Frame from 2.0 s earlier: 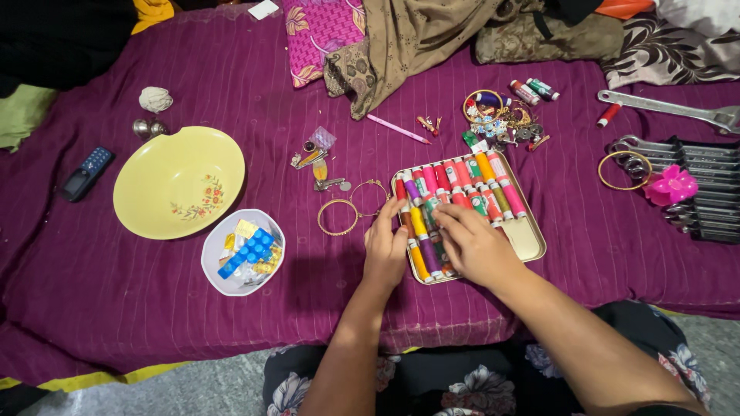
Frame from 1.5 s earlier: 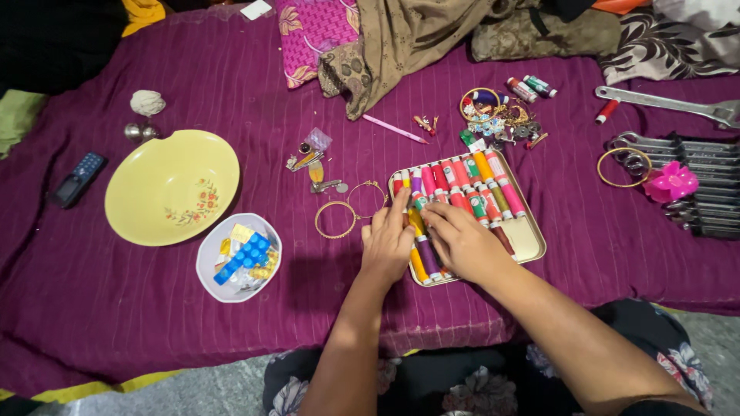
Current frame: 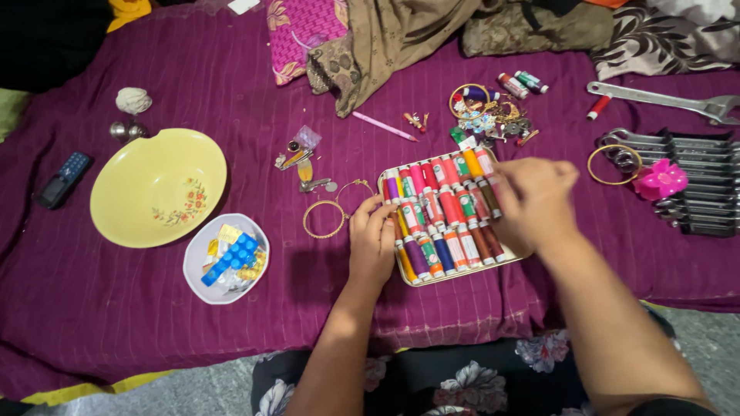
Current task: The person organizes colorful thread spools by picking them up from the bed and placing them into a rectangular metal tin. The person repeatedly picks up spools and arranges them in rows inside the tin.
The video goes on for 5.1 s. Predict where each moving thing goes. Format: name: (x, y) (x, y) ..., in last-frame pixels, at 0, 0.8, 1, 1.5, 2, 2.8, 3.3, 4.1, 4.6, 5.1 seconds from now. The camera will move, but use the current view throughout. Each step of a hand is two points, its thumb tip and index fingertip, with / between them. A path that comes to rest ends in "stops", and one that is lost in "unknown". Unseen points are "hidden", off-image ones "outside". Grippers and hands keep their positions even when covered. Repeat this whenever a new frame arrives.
maroon thread spool with white label: (512, 86) (512, 86) (512, 86) (555, 99) (505, 214) (444, 313) (444, 313) (435, 372) (434, 390) (499, 196)
green and white thread spool: (531, 82) (531, 82) (530, 71) (575, 95) (531, 202) (485, 231) (437, 248) stops
left hand: (389, 222)/(393, 208) (387, 218)/(389, 209) (386, 217)/(390, 209) (381, 218)/(385, 207) (384, 228)/(388, 217) (427, 271)/(430, 258) (426, 263)/(425, 238) (408, 244)/(410, 223) (408, 243)/(411, 222) (399, 234)/(398, 213)
right hand: (499, 183)/(497, 172) (536, 117)/(547, 103) (517, 109)/(530, 86) (562, 114)/(570, 112) (515, 225)/(525, 211) (482, 230)/(500, 228) (450, 268)/(452, 239) (448, 377)/(435, 366) (444, 401)/(432, 376) (504, 218)/(508, 206)

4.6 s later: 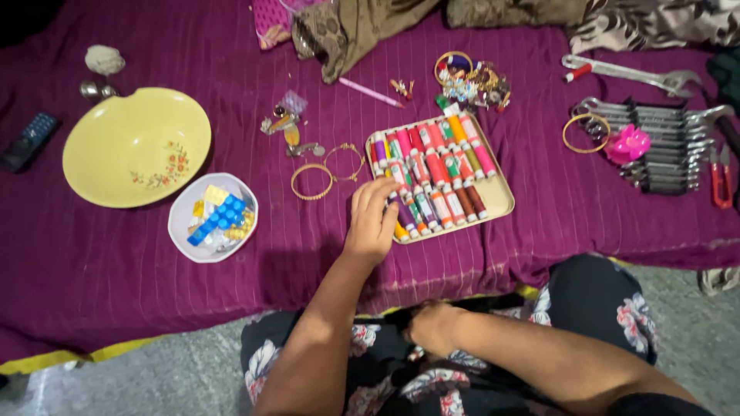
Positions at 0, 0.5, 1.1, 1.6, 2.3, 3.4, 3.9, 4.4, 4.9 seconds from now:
maroon thread spool with white label: (416, 351) (478, 162) (457, 178) (453, 179) (447, 176) (452, 171) stops
dark purple thread spool: (460, 62) (460, 62) (460, 62) (460, 62) (460, 62) (460, 62) (460, 62) (476, 62) (490, 72)
left hand: (392, 207)/(396, 186) (383, 200)/(382, 180) (386, 201)/(388, 181) (386, 202)/(388, 181) (387, 202)/(389, 182) (380, 195)/(381, 181) stops
right hand: (426, 360)/(414, 339) (482, 183)/(486, 172) (452, 188)/(462, 179) (445, 195)/(454, 182) (438, 196)/(443, 178) (508, 109)/(515, 104) (475, 87)/(480, 67) (488, 83)/(495, 79) (499, 95)/(513, 78)

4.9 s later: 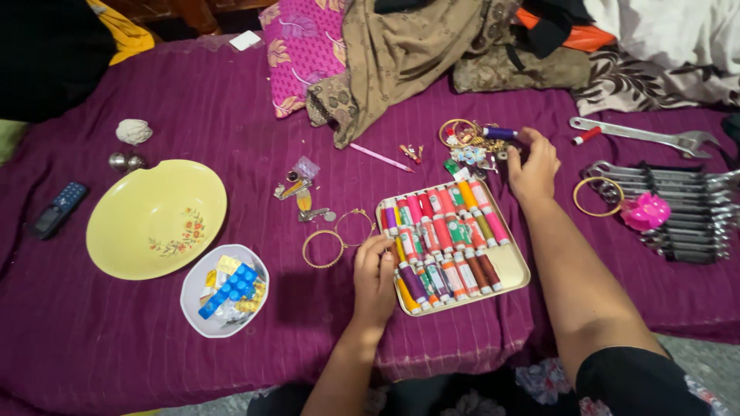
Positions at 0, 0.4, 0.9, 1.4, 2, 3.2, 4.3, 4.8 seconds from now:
dark purple thread spool: (501, 133) (509, 132) (527, 218) (460, 274) (453, 276) stops
left hand: (388, 254)/(389, 242) (391, 253)/(389, 241) (386, 250)/(388, 238) (442, 311)/(421, 257) (434, 302)/(423, 262) (435, 305)/(422, 264) stops
right hand: (510, 150)/(524, 134) (513, 143)/(525, 134) (527, 234)/(546, 229) (455, 288)/(470, 279) (455, 298)/(458, 279) (450, 296)/(451, 271) (506, 274)/(502, 265) (491, 275)/(487, 260)

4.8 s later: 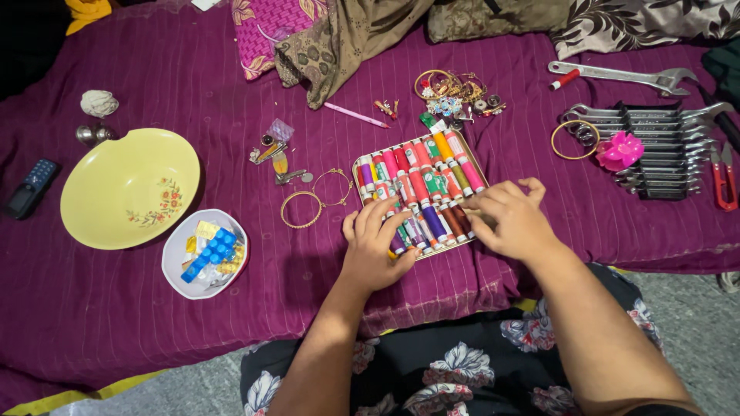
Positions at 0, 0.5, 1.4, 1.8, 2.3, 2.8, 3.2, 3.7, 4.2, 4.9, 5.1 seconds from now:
red thread spool: (564, 80) (564, 80) (564, 80) (564, 80) (564, 80) (564, 80) (564, 80) (540, 73) (511, 182) (459, 223) (461, 221)
left hand: (416, 254)/(408, 216) (417, 252)/(401, 208) (419, 255)/(402, 207) (396, 226)/(386, 202) (389, 221)/(378, 201) (379, 214)/(370, 197) (378, 211)/(369, 194) (382, 211)/(373, 193) (377, 211)/(370, 195) stops
right hand: (471, 222)/(468, 207) (450, 240)/(443, 221) (443, 248)/(436, 219) (475, 222)/(478, 213) (508, 176)/(505, 173) (524, 130)/(529, 125) (525, 87)/(551, 72) (540, 92)/(555, 87) (511, 190)/(525, 190) (448, 238)/(460, 230) (450, 236)/(458, 228)

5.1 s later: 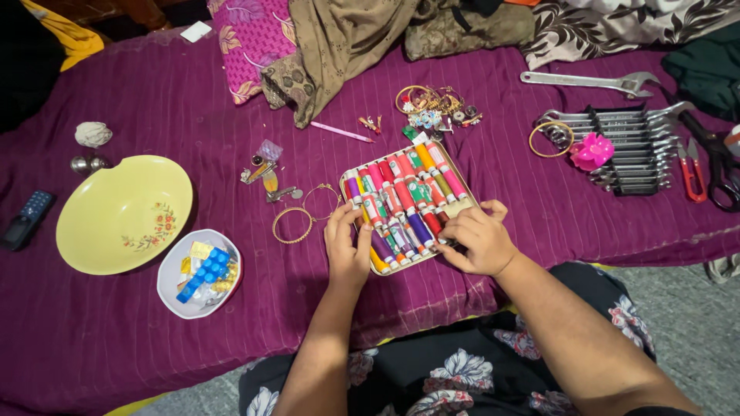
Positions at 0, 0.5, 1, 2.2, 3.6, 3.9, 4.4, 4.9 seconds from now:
rectangular metal tin: (413, 207) (413, 207) (415, 208) (392, 190) stops
red thread spool: (434, 224) (408, 213) stops
small silver metal bobbin: hidden (439, 137) (439, 137) (439, 137) (440, 142) (456, 157) (434, 203) (426, 199)
left hand: (367, 227)/(358, 213) (368, 226)/(361, 212) (362, 228)/(350, 214) (328, 224)/(327, 215) stops
right hand: (439, 245)/(446, 236) (483, 224)/(479, 227) (487, 221)/(481, 192) (468, 199)/(469, 182) (440, 159)/(440, 136) (450, 168)/(469, 142) (433, 213)/(438, 202) (439, 207)/(438, 200)

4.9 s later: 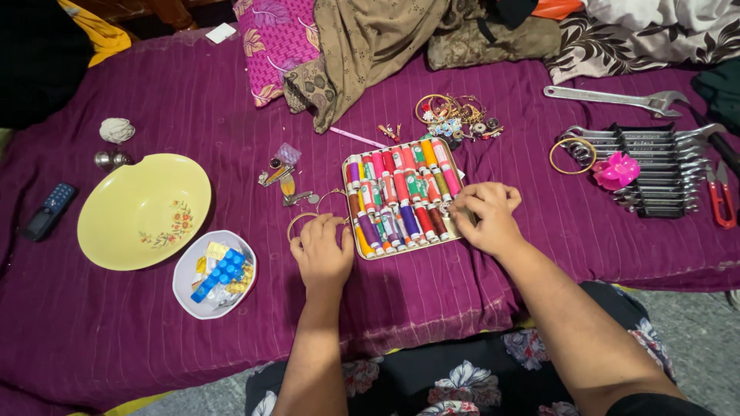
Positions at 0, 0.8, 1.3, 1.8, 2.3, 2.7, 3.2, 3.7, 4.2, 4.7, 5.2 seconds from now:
small silver metal bobbin: (479, 128) (479, 128) (475, 129) (486, 158) (459, 208) stops
small dark metal bobbin: (491, 124) (491, 124) (491, 124) (491, 124) (491, 124) (491, 124) (491, 124) (493, 126) (497, 168) (486, 183) (486, 183)
right hand: (455, 216)/(454, 209) (478, 151)/(484, 139) (475, 144)/(481, 125) (482, 168)/(490, 155) (464, 219)/(463, 205) (464, 218)/(462, 215) (497, 162)/(500, 157) (483, 132)/(497, 122) (491, 176)/(497, 165) (480, 150)/(491, 135) (462, 148)/(468, 139)

